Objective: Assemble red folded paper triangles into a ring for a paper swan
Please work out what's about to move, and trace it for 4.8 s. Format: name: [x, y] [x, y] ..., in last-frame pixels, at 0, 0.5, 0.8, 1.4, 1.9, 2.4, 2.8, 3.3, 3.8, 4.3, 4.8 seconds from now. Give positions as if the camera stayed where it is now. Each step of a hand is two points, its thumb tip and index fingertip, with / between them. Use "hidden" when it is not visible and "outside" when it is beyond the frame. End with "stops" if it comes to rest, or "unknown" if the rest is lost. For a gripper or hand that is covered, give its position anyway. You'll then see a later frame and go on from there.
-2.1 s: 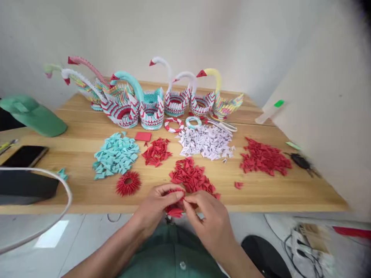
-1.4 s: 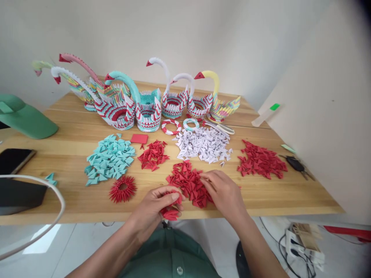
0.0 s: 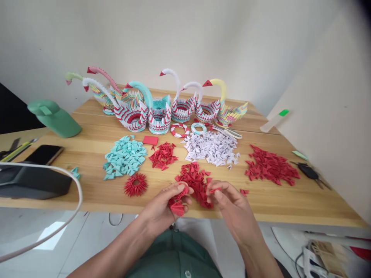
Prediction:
red paper triangle ring assembly: [179, 201] [175, 202] [175, 203] [178, 202] [177, 201] [179, 203] [180, 204] [182, 203] [180, 209] [181, 213] [183, 209]
red folded paper triangle: [213, 191] [199, 199] [199, 195] [200, 194] [209, 194] [202, 193] [197, 191] [195, 190] hidden hidden hidden
left hand: [187, 185]/[186, 188] [183, 184]/[183, 187] [180, 185]/[182, 185] [182, 186]/[185, 185] [183, 186]/[186, 186] [185, 186]/[189, 186] [187, 186]/[191, 185] [189, 186]/[189, 187] [194, 195]/[190, 199] [197, 199]/[191, 201] [194, 200]/[196, 199]
right hand: [216, 190]/[212, 190] [202, 200]/[198, 203] [200, 197]/[198, 203] [199, 195]/[196, 193] [213, 194]/[210, 199] [208, 193]/[204, 193] [203, 192]/[200, 191] [200, 193]/[197, 192] [193, 202]/[190, 194] [192, 204]/[187, 197] [192, 205]/[189, 197]

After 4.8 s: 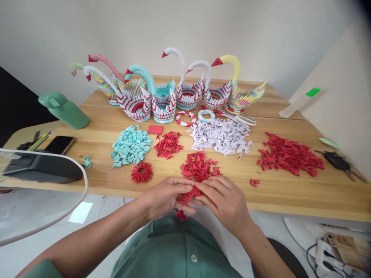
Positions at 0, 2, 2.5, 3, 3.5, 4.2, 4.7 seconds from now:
red paper triangle ring assembly: [188, 196] [219, 241] [210, 233] [196, 193] [192, 185] [182, 191] [185, 193]
short arc of red paper triangles: [181, 215] [168, 222] [166, 173] [161, 169] stops
left hand: [198, 188]/[201, 187] [177, 222]/[182, 217] [171, 171]/[176, 156] unknown
right hand: [197, 192]/[194, 185] [225, 239]/[211, 227] [213, 229]/[201, 216] [197, 191]/[192, 184] [196, 185]/[191, 176] [186, 191]/[182, 184] [191, 194]/[182, 184]

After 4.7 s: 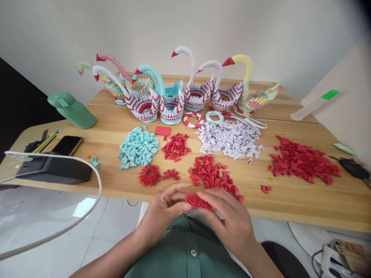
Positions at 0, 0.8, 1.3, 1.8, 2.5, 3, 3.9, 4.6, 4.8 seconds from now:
red paper triangle ring assembly: [198, 202] [195, 216] [188, 212] [199, 198] [198, 182] [195, 178] stops
short arc of red paper triangles: [171, 175] [171, 175] [171, 175] [174, 173] [180, 171] [178, 175] [177, 178] [178, 178] [181, 180]
left hand: [192, 204]/[191, 186] [199, 214]/[204, 217] [191, 212]/[197, 224] [174, 174]/[178, 176] [180, 169]/[182, 172] [181, 173]/[183, 173] [183, 174]/[186, 176] [183, 174]/[186, 176] [186, 177]/[189, 179]
right hand: [204, 203]/[195, 193] [198, 215]/[191, 207] [194, 215]/[185, 206] [200, 198]/[193, 192] [200, 183]/[195, 176] [200, 181]/[193, 172] [197, 183]/[192, 176] [198, 181]/[195, 174] [198, 182]/[195, 174]

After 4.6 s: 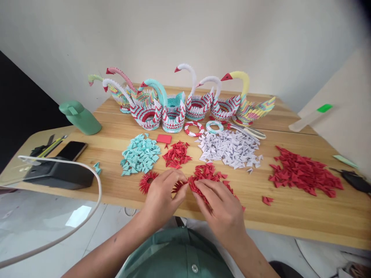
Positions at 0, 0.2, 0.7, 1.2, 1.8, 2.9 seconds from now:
red paper triangle ring assembly: [196, 188] [196, 187] [186, 183] [186, 185] [183, 186] [179, 184]
left hand: [184, 182]/[186, 184] [186, 185]/[189, 187] [180, 183]/[184, 181] [177, 186]/[184, 176] [174, 190]/[178, 178] [174, 189]/[182, 175]
right hand: [199, 190]/[195, 183] [198, 190]/[195, 182] [188, 183]/[185, 178] [184, 192]/[185, 170] [197, 187]/[193, 177] [189, 188]/[179, 170]

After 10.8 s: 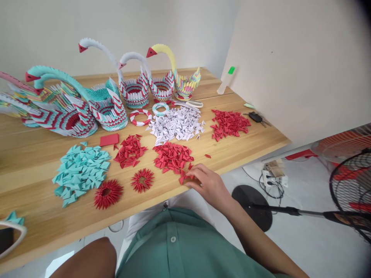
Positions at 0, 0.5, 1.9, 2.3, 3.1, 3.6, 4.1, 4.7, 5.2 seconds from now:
red folded paper triangle: [183, 178] [187, 169] [180, 170] [153, 150] [153, 168] [168, 167] [169, 176] [146, 167] [144, 168]
white-handled scissors: [190, 104] [190, 104] [190, 104] [190, 104] [187, 101] [189, 161] [182, 166] [188, 177] [188, 192]
right hand: [187, 178]/[186, 175] [192, 169]/[190, 162] [192, 155]/[184, 154] [193, 101]/[189, 102] [187, 90]/[188, 92] [174, 170]/[174, 157] [165, 175]/[165, 159] [177, 182]/[171, 167] [179, 201]/[169, 188]

